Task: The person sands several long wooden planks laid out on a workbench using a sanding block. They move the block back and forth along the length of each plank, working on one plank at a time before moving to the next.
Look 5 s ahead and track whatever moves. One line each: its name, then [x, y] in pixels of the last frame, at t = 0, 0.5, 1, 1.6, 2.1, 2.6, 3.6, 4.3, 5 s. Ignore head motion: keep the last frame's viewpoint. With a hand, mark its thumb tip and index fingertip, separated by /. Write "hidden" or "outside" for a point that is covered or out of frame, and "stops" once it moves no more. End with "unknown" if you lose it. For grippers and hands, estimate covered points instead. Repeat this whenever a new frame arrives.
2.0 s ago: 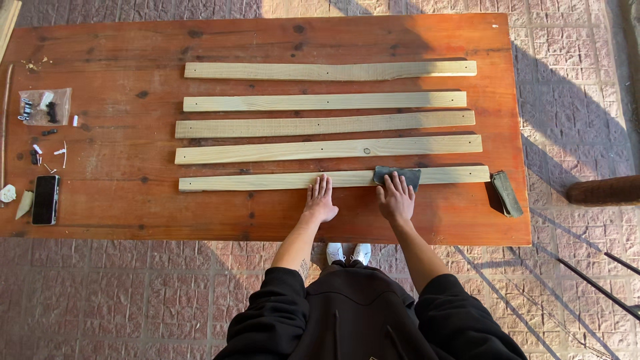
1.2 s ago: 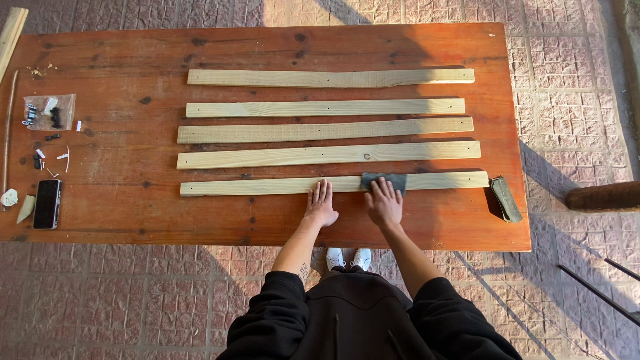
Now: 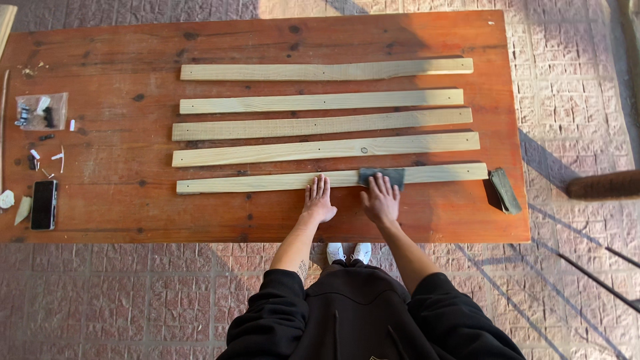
gray sandpaper sheet: [381, 178] [371, 178] [355, 179] [392, 176] [437, 173] [464, 172] [424, 177] [451, 172] [458, 170]
left hand: [332, 210]/[326, 179] [332, 209]/[326, 179] [333, 210]/[326, 180] [333, 210]/[326, 180] [368, 206]/[361, 176] [409, 205]/[398, 175] stops
right hand: [361, 194]/[369, 177] [355, 196]/[360, 179] [342, 199]/[344, 181] [388, 187]/[383, 177] [433, 182]/[430, 173] [460, 179]/[456, 171] [408, 194]/[410, 178] [431, 186]/[435, 171] [440, 183]/[444, 168]

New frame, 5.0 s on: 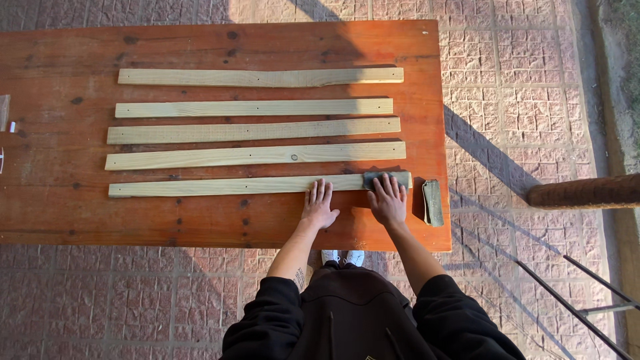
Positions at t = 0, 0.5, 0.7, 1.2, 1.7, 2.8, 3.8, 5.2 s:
gray sandpaper sheet: [386, 181] [359, 183] [359, 183] [392, 183] [365, 185] [379, 182] [390, 180] [392, 183]
right hand: [369, 193]/[374, 178] [340, 198]/[345, 182] [343, 198]/[347, 183] [372, 194]/[379, 179] [350, 200]/[353, 185] [363, 195]/[367, 181] [373, 195]/[379, 178] [387, 191]/[382, 183]

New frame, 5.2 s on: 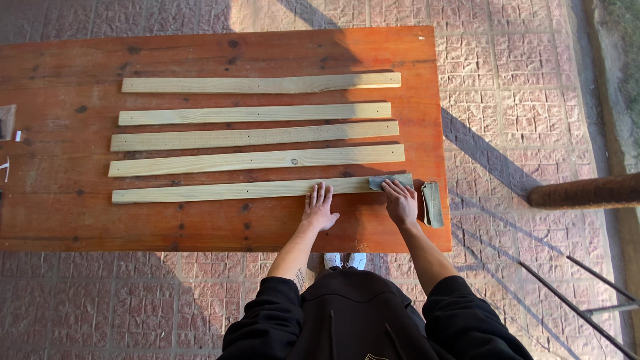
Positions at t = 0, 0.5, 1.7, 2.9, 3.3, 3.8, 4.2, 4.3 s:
gray sandpaper sheet: [391, 183] [435, 190] [435, 201] stops
pale wooden plank: [254, 190] [254, 190] [254, 190] [254, 190] [254, 190] [255, 191] [247, 175] [247, 174]
left hand: [339, 215]/[330, 188] [338, 215]/[329, 188] [347, 203]/[337, 176] [250, 201]/[244, 176] [252, 204]/[246, 181] [250, 203]/[243, 183] [242, 187]/[233, 166] [241, 187]/[232, 166]
right hand: [386, 191]/[381, 183] [429, 197]/[424, 189] [367, 194]/[377, 170] [260, 193]/[266, 172] [261, 202]/[265, 180] [266, 202]/[267, 183] [260, 187]/[262, 166] [259, 185]/[260, 164]

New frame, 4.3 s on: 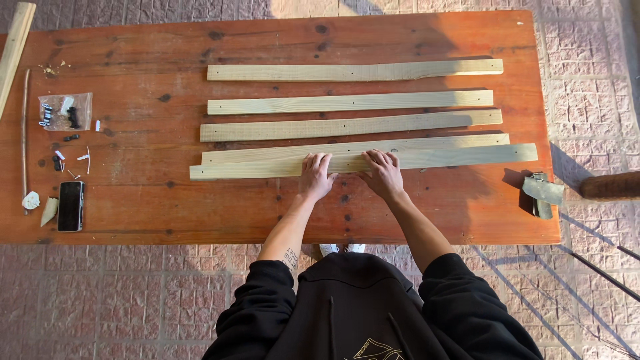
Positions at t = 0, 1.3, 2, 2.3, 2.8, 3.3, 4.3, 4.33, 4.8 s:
pale wooden plank: [353, 163] [215, 171] [173, 170] [173, 168] [170, 167] [161, 174] stops
left hand: [338, 177]/[330, 155] [224, 194]/[205, 189] [190, 190]/[171, 191] [190, 188]/[171, 188] [191, 186]/[170, 185] [232, 173]/[212, 160] [340, 178]/[330, 155] [340, 178]/[331, 154] [337, 164]/[327, 142]
right hand: [359, 175]/[362, 153] [236, 167]/[215, 157] [190, 167]/[174, 161] [192, 165]/[175, 159] [192, 165]/[174, 154] [237, 170]/[229, 150] [360, 175]/[361, 152] [360, 174]/[361, 151] [360, 164]/[363, 140]

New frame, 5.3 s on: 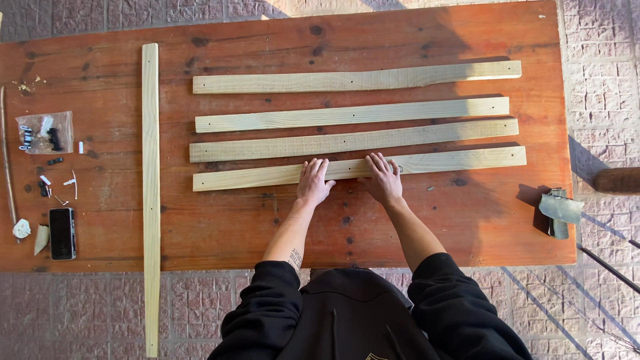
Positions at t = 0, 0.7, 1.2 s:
pale wooden plank with a knot: [352, 168] [353, 184] [353, 198]
left hand: [335, 184]/[326, 160] [336, 198]/[328, 175] [335, 212]/[326, 188]
right hand: [359, 182]/[367, 157] [364, 197]/[370, 173] [364, 210]/[369, 184]

